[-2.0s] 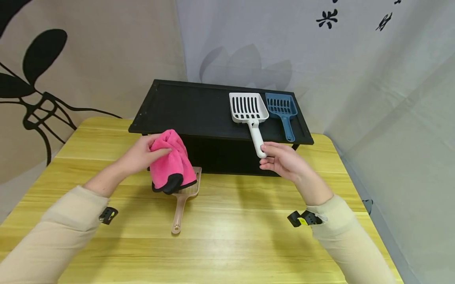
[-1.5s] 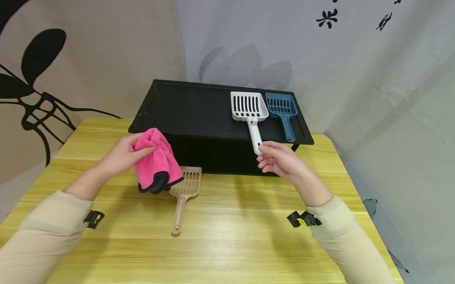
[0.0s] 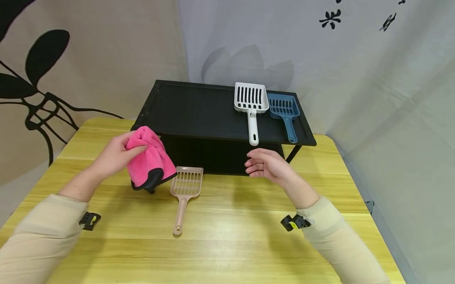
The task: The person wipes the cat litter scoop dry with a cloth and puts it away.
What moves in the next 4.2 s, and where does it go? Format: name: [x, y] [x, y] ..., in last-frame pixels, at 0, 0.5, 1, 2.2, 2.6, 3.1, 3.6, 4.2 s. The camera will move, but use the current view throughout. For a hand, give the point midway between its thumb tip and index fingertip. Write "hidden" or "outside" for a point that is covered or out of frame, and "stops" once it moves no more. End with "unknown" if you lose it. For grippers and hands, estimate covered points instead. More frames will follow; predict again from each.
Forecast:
pink cloth with black trim: [150, 159] [143, 157] [141, 159] [144, 163] [147, 165] [152, 168] [178, 190] [191, 197]
beige litter scoop: [186, 191] [186, 191] [186, 191] [195, 188] [204, 187] [209, 189] [213, 192] [218, 186]
left hand: [144, 143] [136, 141] [134, 140] [139, 146] [143, 149] [155, 151] [194, 178] [205, 189]
right hand: [244, 155] [209, 185] [189, 198] [194, 200] [208, 195] [216, 196] [218, 196] [221, 191]

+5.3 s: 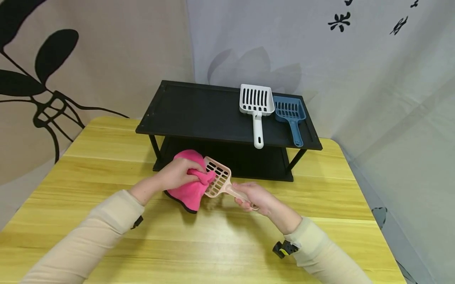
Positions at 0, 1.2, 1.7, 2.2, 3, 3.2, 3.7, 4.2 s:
pink cloth with black trim: [190, 185] [194, 187] [189, 184] [178, 186] [196, 191] [194, 188] [186, 179] [191, 174]
beige litter scoop: [221, 182] [219, 189] [221, 190] [230, 184] [227, 177] [227, 177] [227, 180] [226, 185]
left hand: [199, 178] [207, 173] [197, 166] [187, 169] [202, 175] [198, 171] [188, 161] [192, 159]
right hand: [226, 189] [223, 197] [227, 197] [236, 198] [225, 189] [225, 190] [229, 193] [239, 195]

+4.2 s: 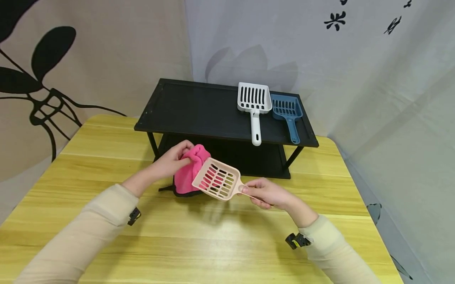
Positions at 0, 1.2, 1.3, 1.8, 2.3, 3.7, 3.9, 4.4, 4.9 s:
pink cloth with black trim: [190, 171] [199, 171] [201, 174] [200, 181] [202, 174] [203, 181] [203, 181] [201, 182] [188, 176]
beige litter scoop: [225, 182] [226, 190] [226, 193] [229, 195] [231, 193] [229, 188] [230, 188] [233, 187] [236, 178]
left hand: [190, 156] [209, 156] [214, 160] [216, 170] [210, 163] [215, 166] [214, 165] [211, 165] [189, 155]
right hand: [237, 192] [241, 197] [240, 198] [243, 198] [245, 197] [244, 193] [244, 193] [246, 192] [249, 189]

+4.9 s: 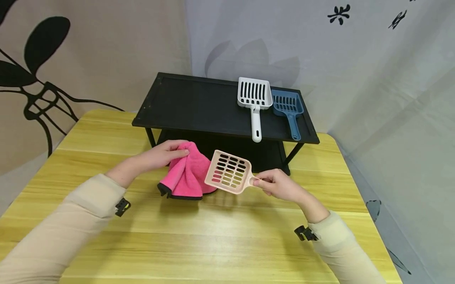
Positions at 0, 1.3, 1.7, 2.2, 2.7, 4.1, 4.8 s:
pink cloth with black trim: [187, 173] [168, 172] [167, 171] [167, 172] [166, 173] [166, 173] [159, 171]
beige litter scoop: [236, 175] [216, 123] [214, 122] [214, 122] [214, 121] [215, 105] [216, 101]
left hand: [188, 152] [163, 151] [163, 150] [162, 151] [161, 151] [160, 152] [150, 149]
right hand: [249, 186] [222, 136] [219, 135] [221, 136] [219, 139] [218, 133] [223, 148]

